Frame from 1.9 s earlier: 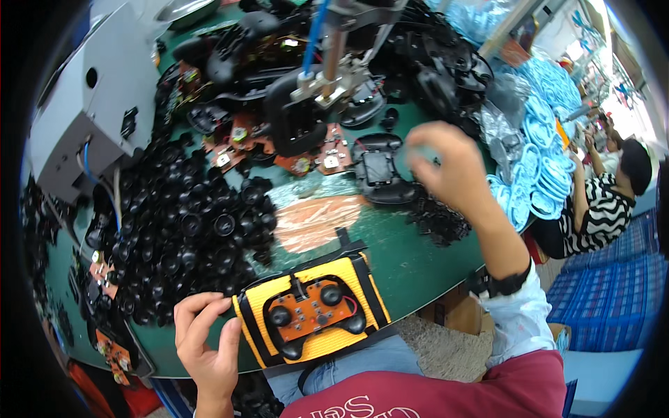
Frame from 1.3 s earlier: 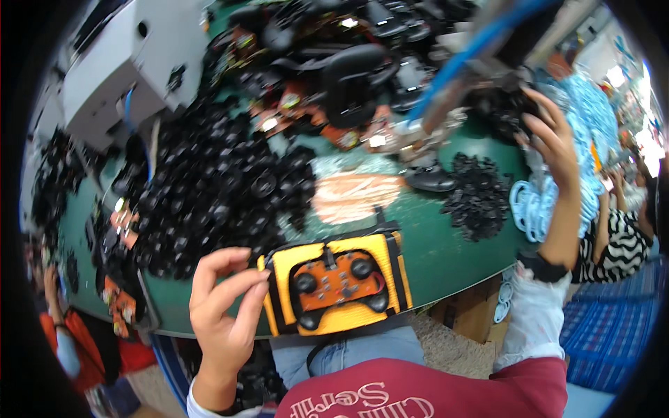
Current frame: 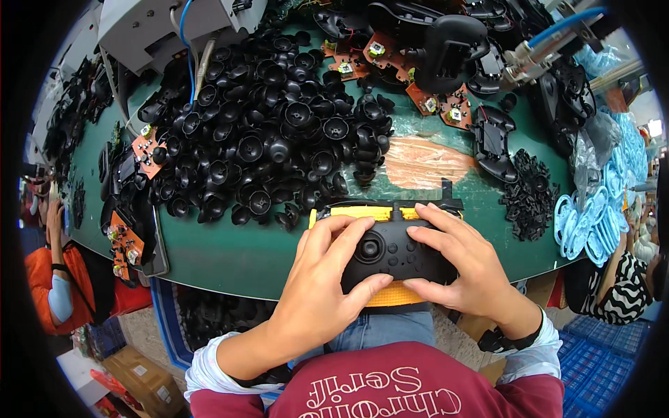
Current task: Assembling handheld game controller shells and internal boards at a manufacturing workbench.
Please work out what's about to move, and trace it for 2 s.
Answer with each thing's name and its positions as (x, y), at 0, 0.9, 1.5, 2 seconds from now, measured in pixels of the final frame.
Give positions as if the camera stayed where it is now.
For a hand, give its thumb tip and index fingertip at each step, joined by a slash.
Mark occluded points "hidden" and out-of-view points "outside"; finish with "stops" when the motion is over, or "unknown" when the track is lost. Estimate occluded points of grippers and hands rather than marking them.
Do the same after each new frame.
black controller base with orange board and thumbsticks: (399, 263) (417, 307) (389, 269) (409, 241)
black controller front shell: (398, 252) (414, 312) (389, 284) (411, 257)
left hand: (379, 282)/(369, 222) (404, 315)/(411, 288) (369, 306)/(363, 268) (374, 283)/(384, 263)
right hand: (412, 283)/(414, 232) (413, 315)/(424, 292) (421, 291)/(419, 260) (438, 275)/(448, 254)

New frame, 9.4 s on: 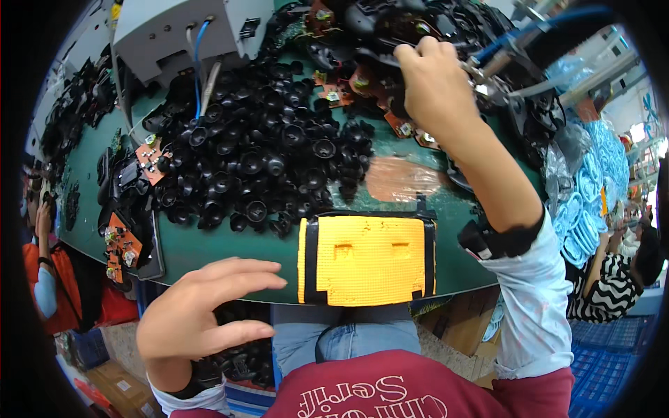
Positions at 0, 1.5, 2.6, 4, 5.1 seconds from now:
orange circuit board: hidden (406, 280) (363, 261) (377, 257) (361, 247)
black controller back shell: hidden (430, 306) (395, 290) (384, 290) (372, 286)
left hand: (274, 336)/(278, 285) (391, 325)/(399, 232) (352, 272)/(354, 238) (379, 263)/(376, 234) (363, 257)/(360, 225)
right hand: (412, 75)/(408, 63) (420, 253)/(413, 245) (435, 304)/(435, 273) (423, 267)/(418, 256) (385, 272)/(389, 251)

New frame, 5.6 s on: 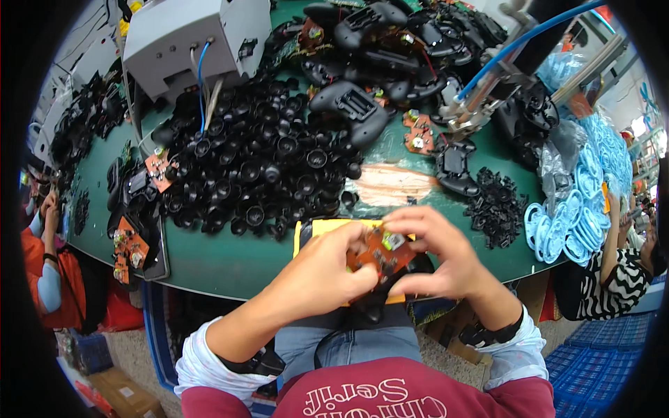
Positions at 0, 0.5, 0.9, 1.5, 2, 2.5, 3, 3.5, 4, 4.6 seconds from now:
orange circuit board: (380, 254) (378, 223) (386, 246) (369, 253) stops
black controller back shell: (385, 287) (385, 269) (377, 270) (367, 261) stops
black thumbstick cap: hidden hidden hidden hidden hidden hidden (278, 229) (270, 239) (340, 251) (344, 254)
black thumbstick cap: (348, 199) (348, 199) (348, 199) (348, 199) (348, 199) (348, 199) (405, 192) (419, 240) (396, 242) (396, 244)
left hand: (372, 270)/(374, 241) (375, 313)/(372, 266) (363, 295)/(342, 273) (356, 301)/(353, 274) (348, 297)/(352, 276) (347, 297)/(352, 278) (267, 240)/(270, 225) (269, 247)/(271, 226) (336, 266)/(336, 243) (342, 268)/(349, 243)
right hand: (392, 285)/(389, 228) (406, 212)/(408, 191) (412, 236)/(416, 216) (398, 250)/(404, 230) (390, 259)/(397, 236) (393, 261)/(384, 251) (413, 191)/(410, 179) (430, 253)/(429, 241) (406, 254)/(404, 239) (407, 258)/(399, 249)

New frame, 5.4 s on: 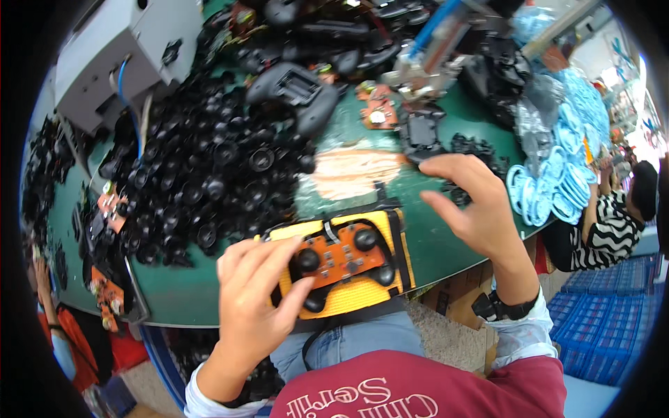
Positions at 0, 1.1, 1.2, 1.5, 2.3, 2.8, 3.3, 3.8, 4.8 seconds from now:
black controller back shell: (340, 265) (340, 265) (340, 265) (340, 265) (344, 266) (358, 287) (358, 293) (328, 270) (348, 254)
black controller front shell: hidden (311, 265) (318, 268) (343, 249) (342, 256) (361, 295) (360, 300) (332, 283) (351, 267)
left hand: (299, 284)/(294, 243) (293, 246)/(303, 214) (299, 265)/(308, 234) (321, 286)/(282, 211) (328, 292)/(301, 237) (352, 313)/(339, 278) (349, 309)/(333, 284) (309, 307)/(286, 267) (337, 292)/(323, 267)
right hand: (430, 197)/(429, 168) (376, 300)/(334, 237) (376, 290)/(330, 230) (386, 267)/(364, 215) (370, 280)/(355, 221) (368, 305)/(366, 269) (376, 302)/(376, 259) (369, 287)/(356, 253) (368, 280)/(372, 250)

